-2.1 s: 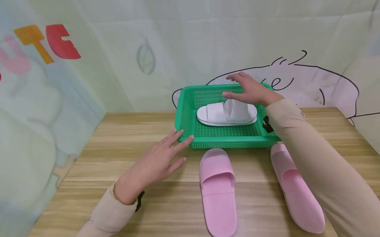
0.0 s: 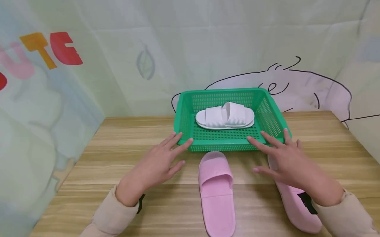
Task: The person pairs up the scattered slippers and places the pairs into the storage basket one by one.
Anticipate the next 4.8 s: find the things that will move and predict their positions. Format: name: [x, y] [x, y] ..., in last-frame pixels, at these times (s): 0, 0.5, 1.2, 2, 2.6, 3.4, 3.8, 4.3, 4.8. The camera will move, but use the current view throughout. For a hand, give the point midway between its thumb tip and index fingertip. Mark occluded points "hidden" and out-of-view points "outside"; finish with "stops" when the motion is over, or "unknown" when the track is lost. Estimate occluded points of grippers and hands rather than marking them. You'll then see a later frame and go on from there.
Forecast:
left hand: [181, 150] [180, 151] [182, 150] [183, 151] [192, 159] [206, 174] [206, 175] [201, 176] [201, 179]
right hand: [243, 154] [244, 151] [250, 156] [254, 158] stops

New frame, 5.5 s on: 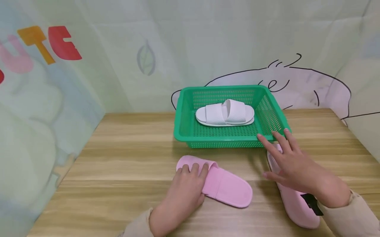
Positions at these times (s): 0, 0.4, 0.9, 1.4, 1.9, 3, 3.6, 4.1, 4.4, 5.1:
pink slipper: [290, 193] [290, 193] [290, 193] [290, 193] [290, 193] [290, 193] [290, 193] [290, 193] [290, 193] [293, 185]
right hand: [253, 154] [252, 154] [252, 154] [252, 155] [252, 154] [255, 152] [276, 159] [269, 164] stops

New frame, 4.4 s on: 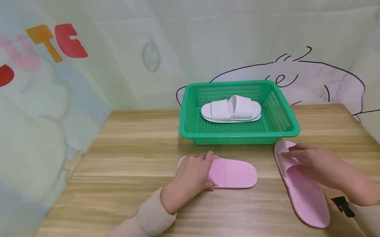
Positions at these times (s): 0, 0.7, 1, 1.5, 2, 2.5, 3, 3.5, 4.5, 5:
pink slipper: [218, 172] [218, 173] [218, 173] [218, 173] [218, 173] [218, 173] [218, 172] [218, 172] [219, 169] [220, 165]
pink slipper: [302, 183] [302, 184] [299, 185] [288, 184] [288, 184] [287, 184] stops
left hand: [204, 173] [204, 174] [204, 174] [204, 174] [205, 174] [204, 174] [205, 172] [205, 171] [203, 163] [204, 159]
right hand: [277, 161] [278, 160] [276, 163] [281, 164] [287, 168] [289, 180] [287, 180] [285, 181] [285, 179] [288, 178]

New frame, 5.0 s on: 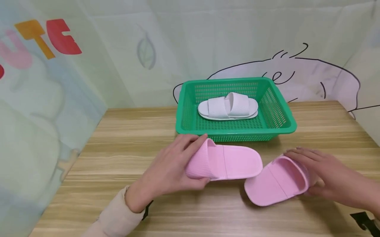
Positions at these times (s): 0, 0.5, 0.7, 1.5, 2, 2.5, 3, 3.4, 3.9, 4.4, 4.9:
pink slipper: [217, 162] [215, 162] [217, 160] [225, 158] [236, 162] [240, 162] [242, 161] [246, 163] [245, 162] [246, 158] [252, 139]
pink slipper: [283, 178] [285, 171] [283, 171] [282, 163] [284, 165] [278, 165] [272, 164] [271, 166] [270, 165] [276, 161] [282, 142]
left hand: [201, 157] [198, 157] [199, 156] [208, 154] [219, 158] [225, 158] [231, 156] [236, 160] [235, 159] [217, 150] [193, 150]
right hand: [284, 174] [284, 173] [284, 172] [274, 165] [269, 166] [264, 165] [255, 163] [250, 167] [250, 165] [256, 162] [266, 145]

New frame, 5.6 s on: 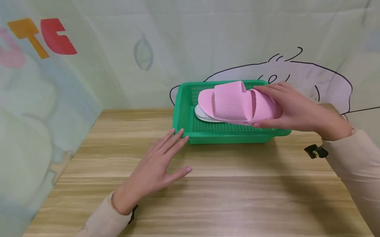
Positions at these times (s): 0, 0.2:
pink slipper: [261, 106] [252, 107]
right hand: [247, 109] [239, 108]

